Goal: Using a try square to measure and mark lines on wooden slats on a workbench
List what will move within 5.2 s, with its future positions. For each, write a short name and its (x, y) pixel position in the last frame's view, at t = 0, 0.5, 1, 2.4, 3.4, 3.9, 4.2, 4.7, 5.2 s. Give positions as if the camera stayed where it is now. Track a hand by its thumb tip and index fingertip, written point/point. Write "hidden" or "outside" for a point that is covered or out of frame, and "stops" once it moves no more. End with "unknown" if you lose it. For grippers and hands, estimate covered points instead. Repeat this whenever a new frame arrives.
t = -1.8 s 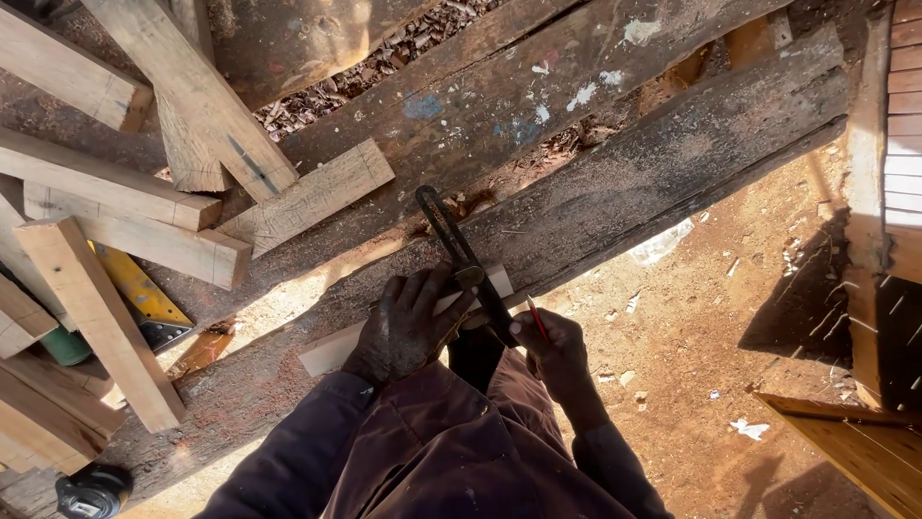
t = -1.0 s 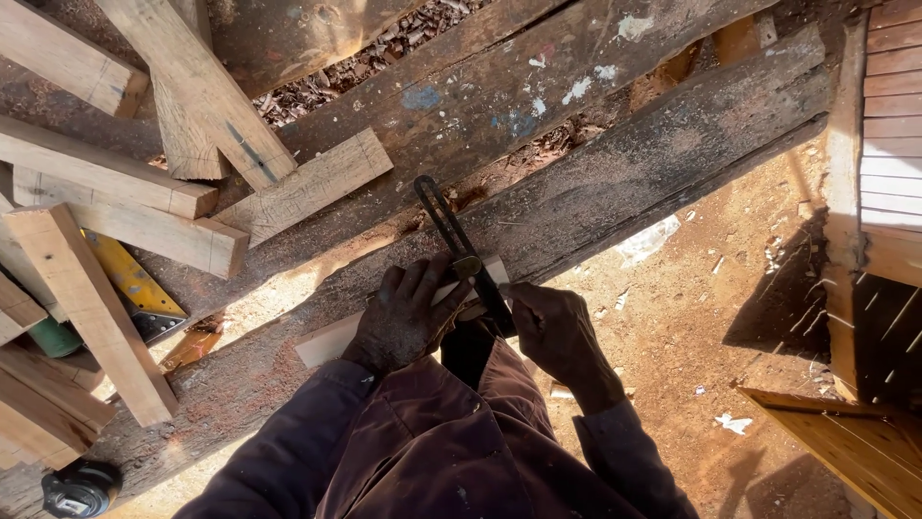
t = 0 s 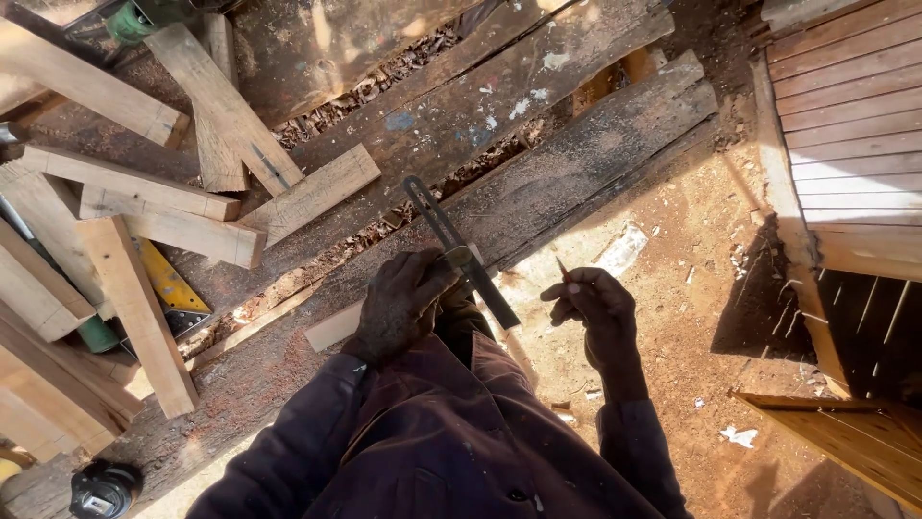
sliding bevel square with slotted metal blade: (460, 258) (549, 348) (545, 342) (476, 275) (478, 281) stops
red pencil: (565, 272) hidden hidden hidden (493, 266) hidden hidden hidden hidden
left hand: (444, 284)/(460, 273) (524, 360)/(526, 349) (377, 285)/(429, 305) (470, 312)/(477, 268) (475, 301)/(483, 270) stops
right hand: (568, 286)/(567, 278) (538, 359)/(541, 344) (536, 344)/(546, 341) (465, 275)/(472, 275) (465, 279)/(471, 274) (480, 304)/(487, 312) stops

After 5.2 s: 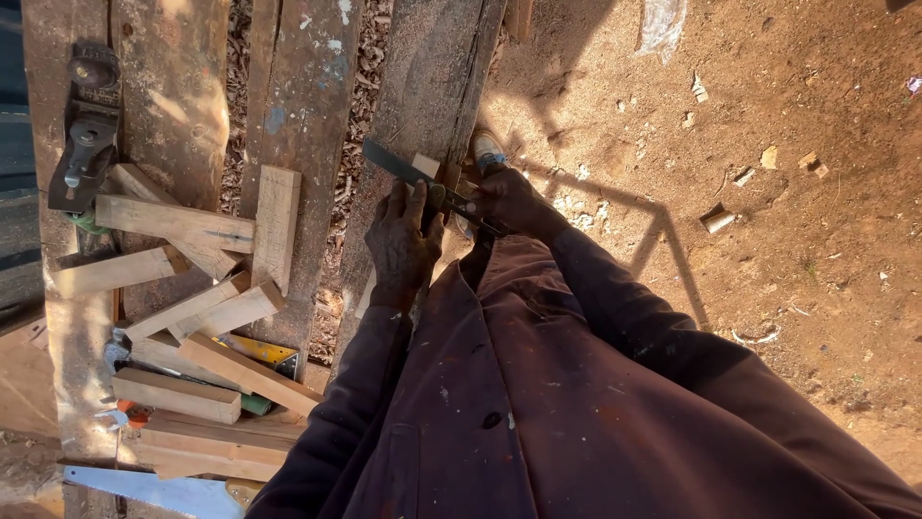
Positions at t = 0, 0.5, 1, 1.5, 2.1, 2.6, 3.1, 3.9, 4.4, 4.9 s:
sliding bevel square with slotted metal blade: (438, 195) (437, 194) (415, 178) (414, 180) (427, 187) (512, 175) (499, 180) (408, 214) (389, 173) (392, 171)
red pencil: hidden hidden hidden hidden hidden (543, 170) (523, 173) (480, 172) (457, 171) (465, 166)
left hand: (440, 217)/(423, 183) (441, 216)/(422, 180) (441, 215)/(421, 179) (442, 216)/(421, 179) (445, 216)/(423, 181) (429, 231)/(385, 202) (413, 220)/(403, 211) (407, 218)/(413, 201) (390, 189)/(353, 170) (383, 188)/(375, 164)
right hand: (468, 206)/(476, 208) (478, 175)/(470, 172) (424, 173)/(417, 172) (422, 174)/(424, 179) (456, 207)/(470, 205) (528, 195)/(540, 194) (515, 196)/(525, 199) (467, 195)/(467, 179) (446, 185)/(456, 189) (452, 182)/(460, 188)

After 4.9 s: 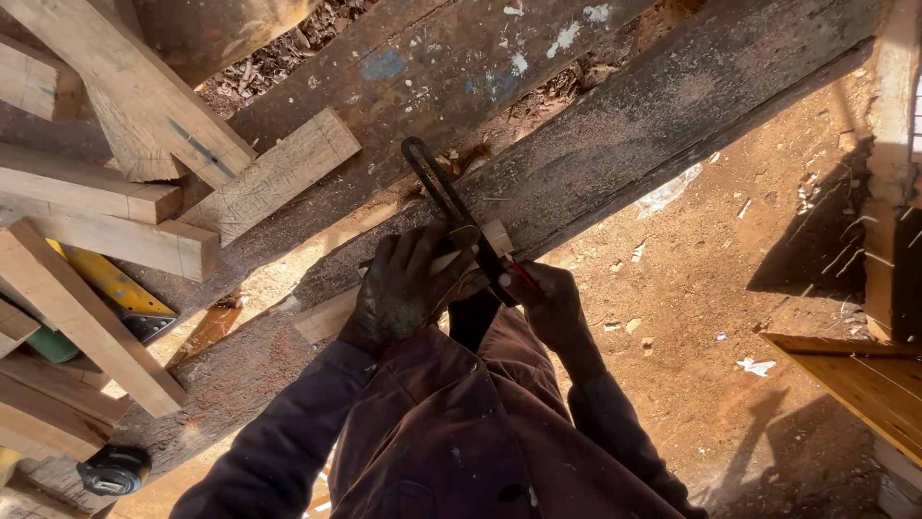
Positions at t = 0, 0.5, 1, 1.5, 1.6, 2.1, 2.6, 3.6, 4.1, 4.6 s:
sliding bevel square with slotted metal blade: (465, 236) (468, 235) (468, 237) (466, 237) (466, 237) (464, 237) (465, 245) (441, 365) (338, 408) (382, 381)
red pencil: (524, 275) (526, 275) (533, 251) (517, 256) (507, 254) (542, 279) (550, 301) hidden hidden hidden
left hand: (463, 275)/(477, 249) (461, 274)/(479, 244) (461, 272)/(480, 246) (455, 277)/(476, 249) (453, 278)/(475, 249) (455, 275)/(475, 248) (460, 285)/(476, 254) (408, 385)/(447, 388) (309, 432)/(320, 424) (400, 421)/(387, 423)
right hand: (501, 279)/(503, 290) (506, 282)/(507, 292) (543, 257)/(526, 277) (516, 263)/(509, 251) (509, 261)/(501, 248) (524, 268)/(512, 267) (543, 299)/(536, 288) (478, 428)/(485, 423) (427, 425)/(441, 432) (461, 389)/(468, 389)

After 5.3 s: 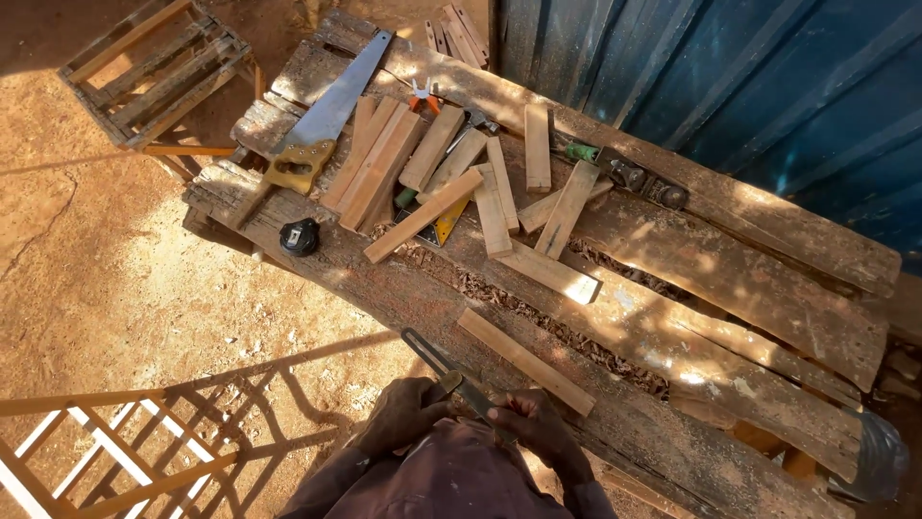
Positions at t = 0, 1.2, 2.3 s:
sliding bevel square with slotted metal blade: (451, 381) (402, 338) (401, 349)
left hand: (454, 405)/(429, 411) (394, 350)/(382, 357) (391, 356)/(390, 390)
right hand: (488, 413)/(495, 429) (423, 368)/(434, 386) (417, 357)/(454, 374)

